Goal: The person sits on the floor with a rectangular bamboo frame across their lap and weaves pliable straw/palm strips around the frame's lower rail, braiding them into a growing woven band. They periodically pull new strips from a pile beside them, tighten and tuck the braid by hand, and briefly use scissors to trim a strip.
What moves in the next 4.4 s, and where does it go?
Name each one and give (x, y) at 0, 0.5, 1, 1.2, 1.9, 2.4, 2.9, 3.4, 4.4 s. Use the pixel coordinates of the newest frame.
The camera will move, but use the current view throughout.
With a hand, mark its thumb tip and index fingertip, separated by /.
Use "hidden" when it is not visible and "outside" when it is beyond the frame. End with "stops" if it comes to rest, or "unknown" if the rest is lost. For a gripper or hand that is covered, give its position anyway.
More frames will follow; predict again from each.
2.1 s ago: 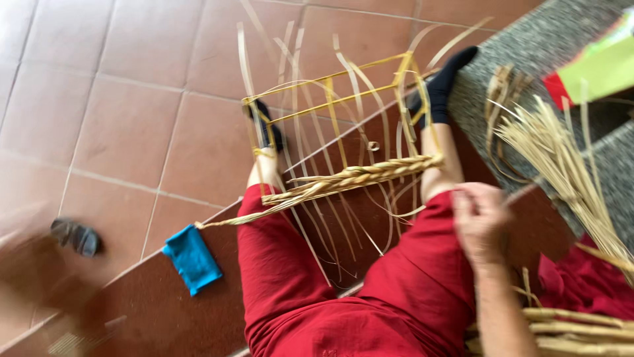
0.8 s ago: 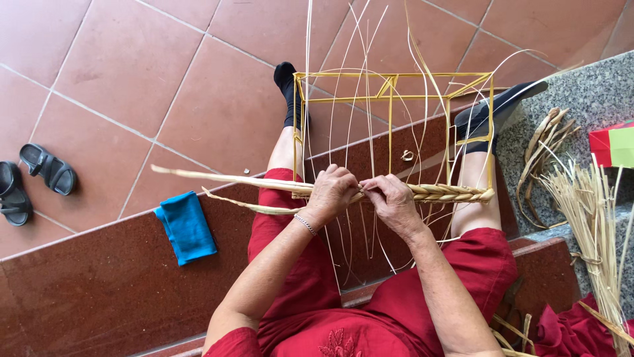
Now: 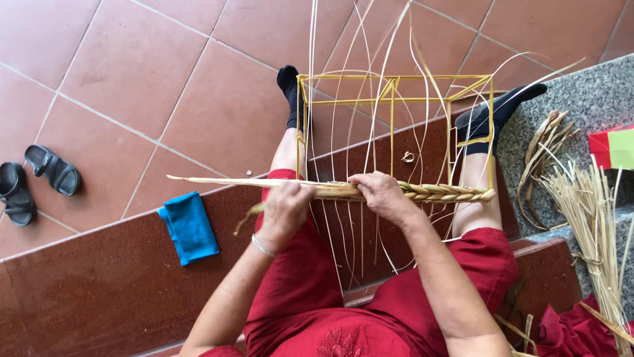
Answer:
long dried straw strip: (253, 182) (255, 181) (240, 182) (239, 190) (240, 217) (225, 217) (222, 132) (286, 110) (225, 207)
left hand: (308, 195)/(313, 191) (343, 180)/(341, 176) (322, 166)/(334, 174) (320, 174)/(333, 175) (308, 203)/(304, 201) (296, 210)/(291, 207) (313, 188)/(314, 183) (328, 157)/(330, 154) (303, 191)/(299, 190)
right hand: (356, 185)/(350, 181) (357, 184)/(355, 180) (352, 180)/(349, 175) (349, 181)/(348, 176) (350, 177)/(352, 180) (343, 183)/(336, 178) (344, 190)/(340, 183) (346, 184)/(342, 179) (338, 176)/(342, 179)

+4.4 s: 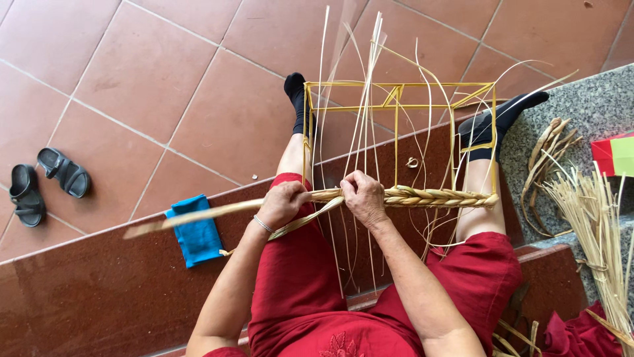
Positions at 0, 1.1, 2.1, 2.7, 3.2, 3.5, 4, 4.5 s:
long dried straw strip: (233, 208) (236, 198) (229, 217) (232, 225) (231, 221) (242, 221) stops
left hand: (309, 194)/(304, 193) (318, 184)/(318, 184) (299, 183)/(293, 173) (286, 195)/(285, 198) (278, 194)/(276, 189) (281, 198)/(280, 192) (281, 216)/(277, 199) (271, 215)/(269, 205)
right hand: (343, 180)/(347, 183) (336, 186)/(333, 184) (325, 187)/(327, 184) (326, 184)/(328, 182) (421, 181)/(418, 176) (404, 187)/(401, 180) (408, 186)/(405, 175) (372, 193)/(371, 189)

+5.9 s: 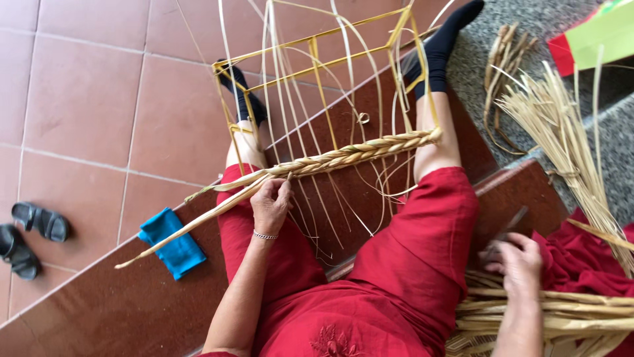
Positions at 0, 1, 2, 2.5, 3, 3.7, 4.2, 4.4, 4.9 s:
long dried straw strip: (193, 223) (194, 225) (189, 225) (188, 227) (171, 246) (109, 182) (212, 94) (166, 121) (176, 182)
dark metal scissors: (505, 234) (323, 202) (349, 220) (532, 225) (521, 227) (507, 230) stops
left hand: (287, 182)/(288, 183) (293, 185)/(298, 188) (289, 212)/(289, 203) (224, 200)/(221, 199) (224, 217)/(222, 208) (225, 185)/(224, 179) (256, 152)/(257, 153) (245, 164)/(254, 167) (244, 174)/(240, 170)
right hand: (498, 239)/(510, 230) (320, 198)/(315, 211) (338, 216)/(334, 202) (515, 224)/(549, 216) (487, 205)/(499, 197) (263, 173)/(263, 171) (269, 164)/(267, 160) (266, 164)/(263, 160) (254, 168)/(254, 164)

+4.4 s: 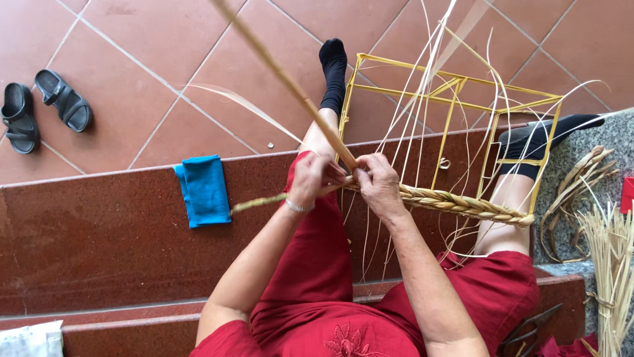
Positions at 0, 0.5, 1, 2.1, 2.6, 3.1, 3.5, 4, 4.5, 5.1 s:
yellow rectangular frame with braided band: (445, 142) (445, 141) (445, 141) (445, 140) (441, 139) (419, 133) (432, 136) (425, 141) (435, 139) (438, 140)
long dried straw strip: (287, 81) (261, 143) (252, 164) (248, 178) (252, 224) (257, 191) (275, 193) (300, 171) (256, 190) (256, 190)
left hand: (331, 156)/(337, 164) (325, 165)/(322, 160) (319, 180)/(311, 170) (342, 137)/(341, 122) (278, 136)/(286, 142) (294, 147)/(285, 152) (335, 182)/(338, 167) (327, 170)/(325, 152) (311, 157)/(301, 154) (306, 140)/(296, 145)
right hand: (356, 169)/(356, 164) (346, 168)/(347, 164) (350, 165)/(356, 157) (331, 167)/(338, 167) (481, 201)/(478, 196) (536, 241)/(544, 236) (512, 225)/(523, 211) (516, 229)/(528, 215) (511, 226)/(525, 215) (522, 221)/(530, 219)

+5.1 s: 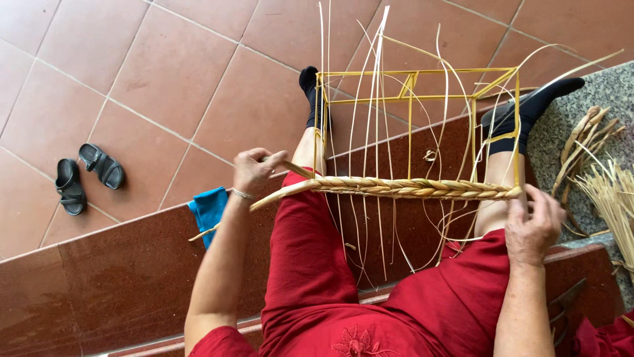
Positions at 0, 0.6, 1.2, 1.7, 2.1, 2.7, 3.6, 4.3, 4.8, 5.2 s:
long dried straw strip: (250, 208) (250, 208) (207, 110) (193, 140) (168, 130) (210, 192) (228, 212) (218, 221) (302, 190) (255, 247)
left hand: (286, 156)/(279, 163) (344, 214)/(346, 209) (311, 174)/(307, 169) (301, 175)/(302, 164) (292, 172)/(292, 167) (280, 190)/(277, 163) (276, 179)/(271, 168) (275, 186)/(274, 180) (301, 199)/(299, 187) (311, 200)/(303, 180)
right hand: (514, 195)/(522, 192) (355, 187)/(354, 187) (364, 183)/(366, 181) (334, 180)/(337, 174) (313, 184)/(306, 170) (314, 182)/(306, 172) (306, 185)/(303, 179) (303, 185)/(304, 181) (307, 185)/(305, 182) (310, 183)/(306, 183)

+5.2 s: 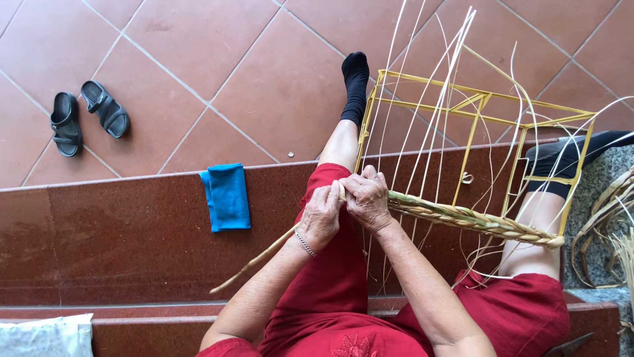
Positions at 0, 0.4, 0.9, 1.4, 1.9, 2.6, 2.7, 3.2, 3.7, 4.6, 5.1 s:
yellow rectangular frame with braided band: (470, 157) (469, 157) (469, 157) (464, 157) (458, 159) (454, 158) (458, 158) stops
long dried straw strip: (277, 244) (336, 192) (245, 213) (190, 172) (158, 178) (241, 198) (212, 219) (298, 214) (300, 218) (237, 162) (217, 146)
left hand: (341, 202)/(337, 180) (340, 192)/(340, 186) (315, 187)/(316, 175) (247, 177)/(248, 170) (236, 185)/(239, 171) (252, 199)/(251, 191) (249, 204)/(251, 194) (294, 227)/(294, 204) (304, 220)/(302, 209) (311, 189)/(310, 185) (237, 148)/(248, 150)
right hand: (345, 185)/(341, 184) (345, 188)/(342, 184) (342, 187)/(342, 179) (329, 187)/(327, 172) (294, 192)/(287, 185) (293, 200)/(288, 192) (295, 199)/(292, 194) (304, 205)/(302, 202) (305, 210)/(305, 207) (324, 189)/(325, 180) (325, 185)/(324, 183)

